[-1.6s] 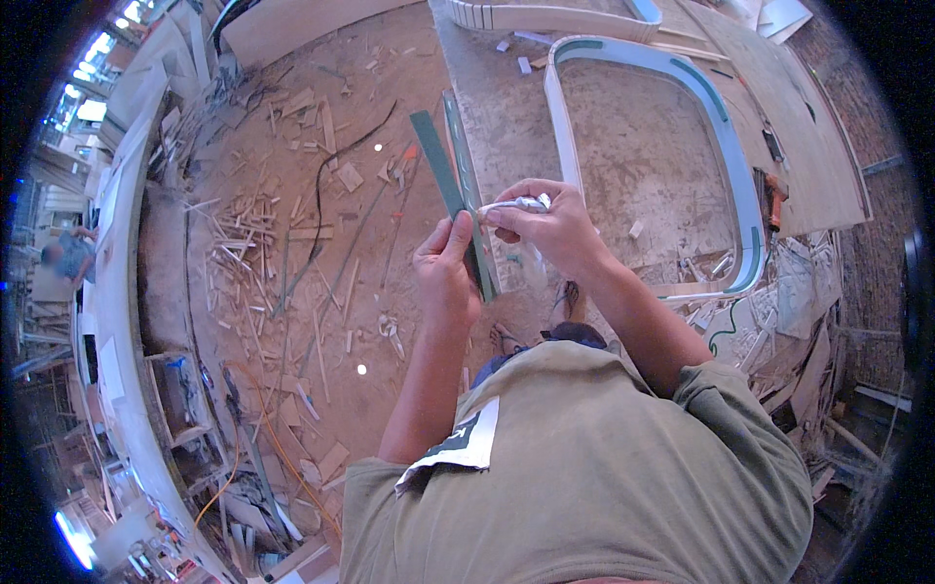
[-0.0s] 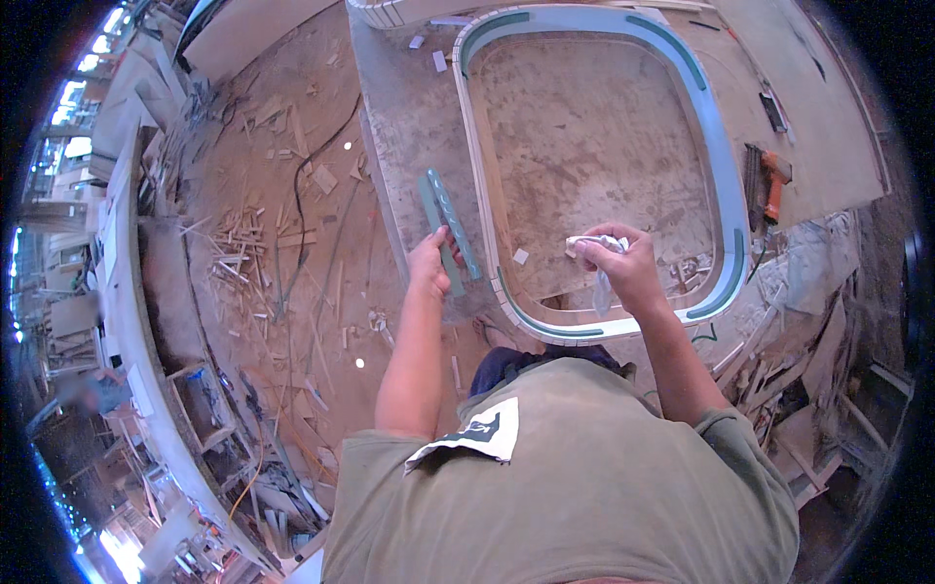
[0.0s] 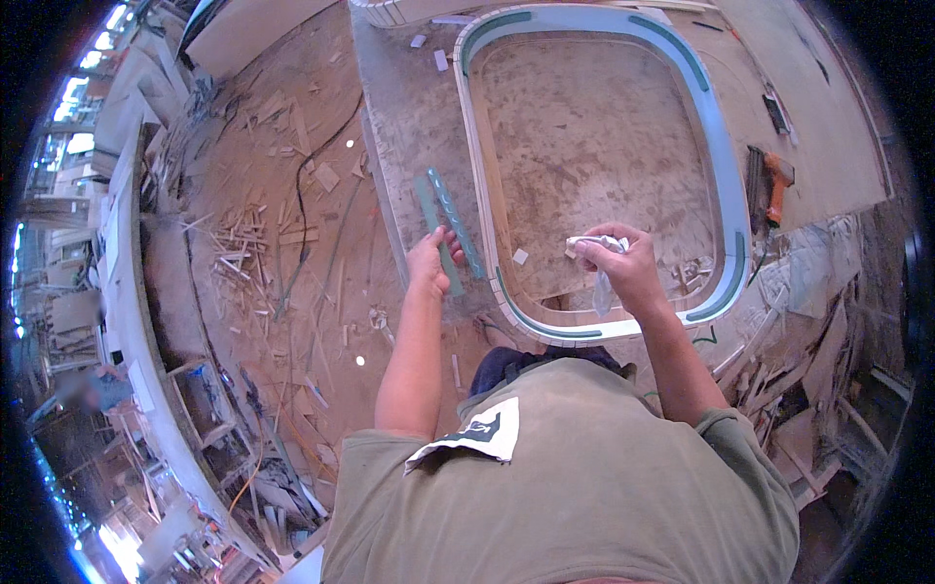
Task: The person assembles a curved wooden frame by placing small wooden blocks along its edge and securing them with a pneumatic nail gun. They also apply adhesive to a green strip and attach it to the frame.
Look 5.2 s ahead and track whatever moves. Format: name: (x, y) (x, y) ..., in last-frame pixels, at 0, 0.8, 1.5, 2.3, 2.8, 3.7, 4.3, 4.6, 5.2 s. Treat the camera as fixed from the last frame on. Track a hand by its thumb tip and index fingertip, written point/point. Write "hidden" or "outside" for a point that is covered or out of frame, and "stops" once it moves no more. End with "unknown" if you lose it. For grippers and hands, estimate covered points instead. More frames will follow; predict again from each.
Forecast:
green strip: (438, 237) (400, 308) (388, 368) (394, 358) (356, 343) (335, 404) (327, 418) stops
white plastic glue bag: (602, 255) (527, 244) (432, 287) (429, 288) (424, 301) (388, 361) (365, 372) (350, 391) (357, 384)
left hand: (439, 228)/(447, 229) (388, 298)/(414, 282) (379, 368)/(389, 344) (386, 362)/(394, 336) (363, 364)/(371, 346) (326, 408)/(325, 388) (321, 423)/(322, 406) (321, 430)/(322, 413) (320, 426)/(318, 403)
right hand: (581, 246)/(581, 242) (484, 250)/(487, 242) (376, 311)/(379, 298) (380, 316)/(380, 308) (377, 347)/(381, 338) (344, 399)/(343, 391) (340, 419)/(335, 404) (312, 431)/(311, 419) (322, 426)/(322, 416)

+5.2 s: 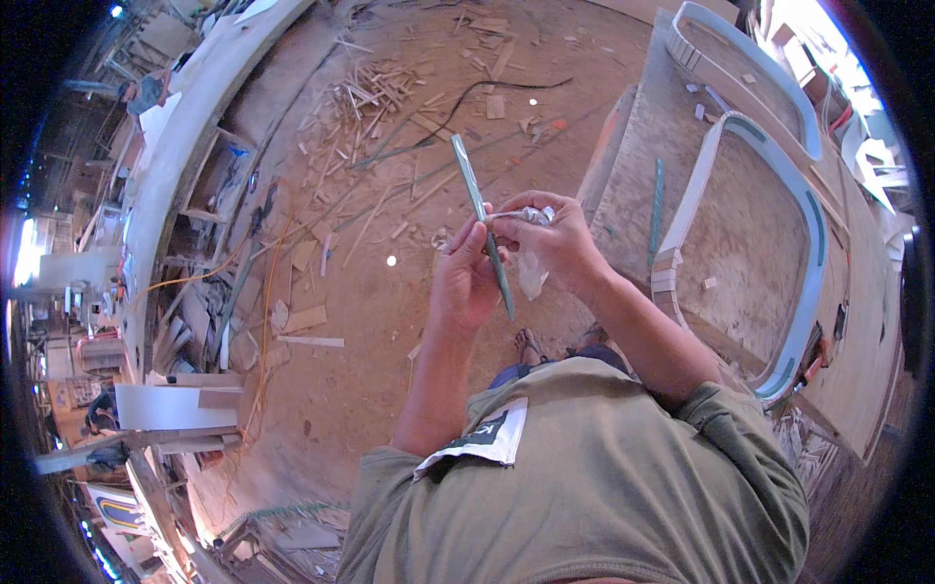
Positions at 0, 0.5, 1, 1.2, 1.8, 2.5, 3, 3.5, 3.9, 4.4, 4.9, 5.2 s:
green strip: (485, 226) (474, 207) (482, 189) (518, 191) (691, 204) (728, 230) (743, 275) (729, 291) (692, 311) (684, 308) (674, 311) (666, 310)
white plastic glue bag: (535, 229) (538, 254) (567, 278) (656, 276) (751, 273) stops
left hand: (478, 227)/(490, 208) (462, 209)/(473, 188) (463, 188)/(474, 165) (509, 180)/(520, 166) (687, 189)/(694, 189) (717, 217)/(729, 230) (671, 252)/(669, 232) (656, 319)/(650, 284) (680, 240)/(667, 223) (669, 263)/(656, 269) (667, 272)/(650, 275) (663, 275)/(646, 276)
right hand: (497, 223)/(497, 218) (506, 252)/(508, 243) (544, 274)/(546, 270) (654, 252)/(651, 247) (708, 259)/(694, 255) (748, 222)/(740, 214) (762, 263)/(758, 259) (747, 278)/(744, 276) (694, 289)/(685, 282) (677, 294)/(670, 285) (670, 293)/(662, 287) (666, 294)/(659, 290)

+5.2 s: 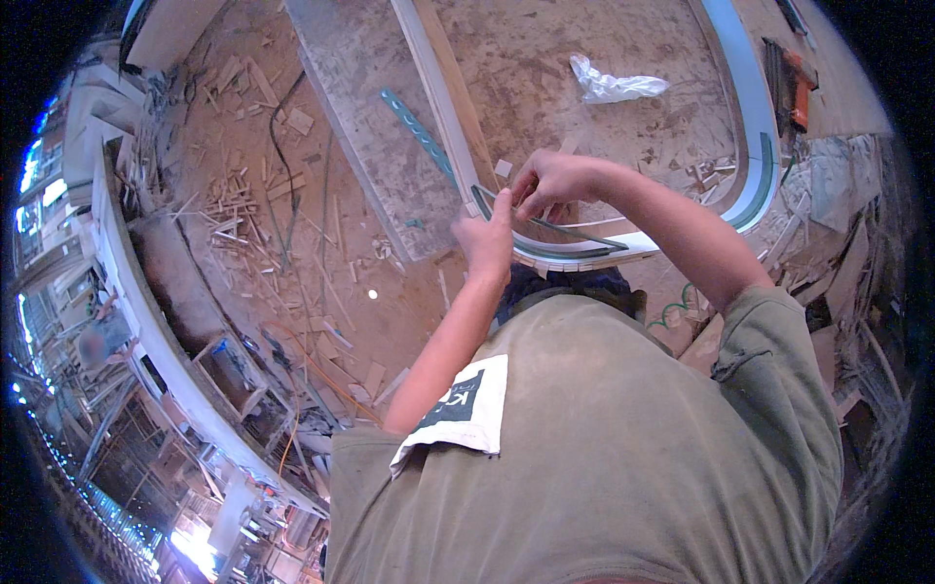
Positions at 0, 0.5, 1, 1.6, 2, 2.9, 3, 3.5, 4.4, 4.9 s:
green strip: (544, 223) (527, 240) (526, 241) (525, 242) (523, 244) (521, 240) (522, 240) (520, 240) (517, 242) (514, 248)
left hand: (507, 194)/(497, 203) (503, 209)/(500, 222) (502, 215)/(497, 226) (498, 212)/(494, 230) (502, 209)/(501, 228) (501, 205)/(501, 213) (501, 206)/(500, 216) (501, 206)/(499, 215) (494, 211)/(495, 232) (486, 214)/(489, 232)
right hand: (524, 218)/(518, 210) (514, 224)/(512, 220) (511, 230)/(512, 228) (512, 231)/(508, 229) (510, 234)/(507, 230) (487, 199)/(484, 181) (487, 198)/(484, 181) (490, 199)/(484, 179) (786, 101)/(788, 96) (790, 99)/(791, 100)

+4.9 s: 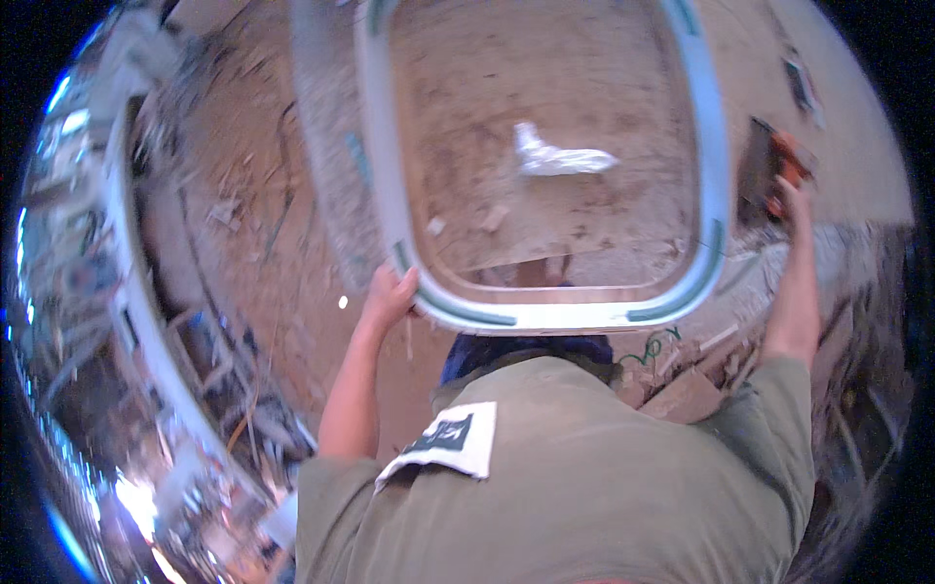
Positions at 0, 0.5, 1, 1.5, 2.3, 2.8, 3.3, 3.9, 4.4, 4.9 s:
orange pneumatic nail gun: (779, 168) (806, 224) (496, 232) (467, 243) (469, 248) (487, 238) (520, 226) (595, 216) (650, 127) (640, 148)
left hand: (413, 270)/(416, 286) (419, 273)/(420, 297) (417, 275)/(375, 238) (419, 275)/(382, 251) (419, 275)/(380, 248) (421, 273)/(403, 272) (423, 269)/(417, 281) (426, 272)/(390, 243) (418, 270)/(419, 278) (421, 267)/(423, 280)
right hand: (771, 171)/(774, 172) (816, 221)/(809, 220) (495, 226)/(508, 238) (463, 235)/(476, 250) (465, 242)/(479, 259) (484, 230)/(500, 244) (519, 215)/(537, 229) (598, 212)/(616, 219) (649, 112)/(655, 129) (505, 264)/(506, 253)

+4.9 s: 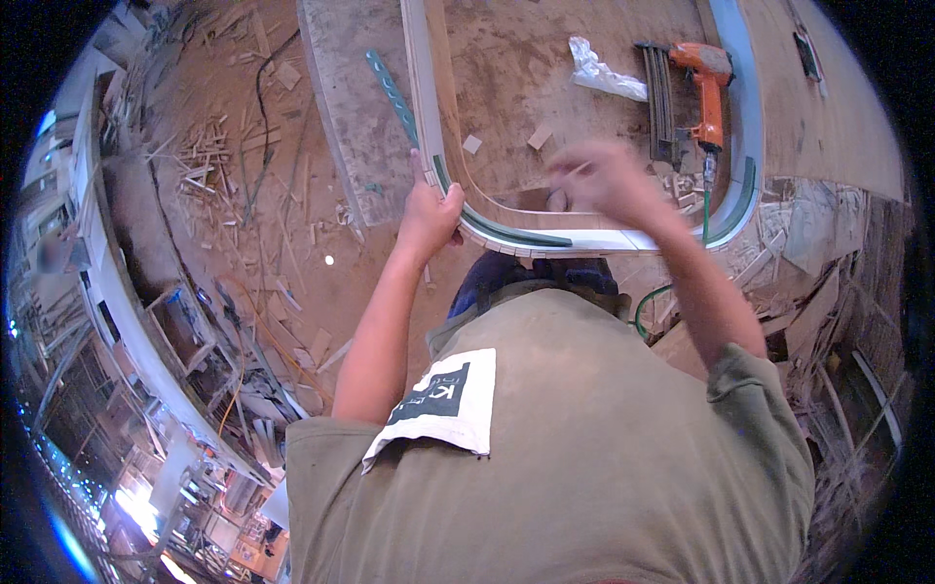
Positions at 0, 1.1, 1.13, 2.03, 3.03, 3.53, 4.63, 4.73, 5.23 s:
green strip: (482, 222) (476, 223) (476, 223) (479, 223) (481, 231) (483, 233) (492, 238) (493, 239) (486, 233)
orange pneumatic nail gun: (692, 83) (692, 83) (692, 83) (692, 83) (693, 85) (694, 89) (545, 170) (545, 170) (592, 135)
left hand: (457, 184)/(457, 200) (478, 208)/(485, 241) (478, 208)/(485, 241) (478, 212)/(487, 240) (476, 222)/(479, 244) (474, 225)/(469, 243) (479, 225)/(477, 242) (479, 224)/(477, 241) (479, 239)/(467, 254)
right hand: (560, 180)/(558, 169) (488, 223)/(490, 217) (488, 223)/(490, 217) (509, 237)/(505, 229) (701, 104)/(713, 104) (692, 77)/(691, 85) (541, 183)/(559, 184) (539, 182)/(559, 185) (582, 145)/(593, 155)

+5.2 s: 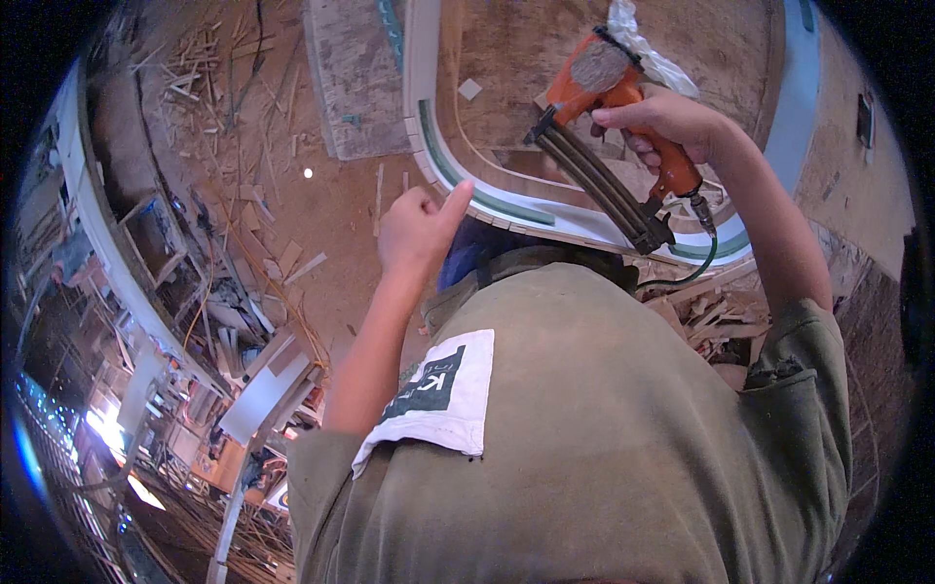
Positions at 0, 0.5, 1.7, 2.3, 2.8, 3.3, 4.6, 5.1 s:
orange pneumatic nail gun: (611, 114) (644, 138) (608, 163) (605, 163) (606, 164) (604, 165) (583, 159) (701, 94)
left hand: (457, 196)/(442, 207) (522, 215)/(523, 202) (515, 212)/(516, 207) (512, 198)/(516, 186) (492, 201)/(493, 240) (498, 199)/(499, 219) (500, 201)/(497, 218) (491, 247)/(476, 263)
right hand: (596, 121)/(605, 132) (632, 143)/(638, 154) (600, 171)/(613, 180) (599, 172)/(614, 179) (601, 173)/(610, 180) (600, 173)/(611, 180) (579, 167)/(602, 169) (694, 82)/(696, 95)

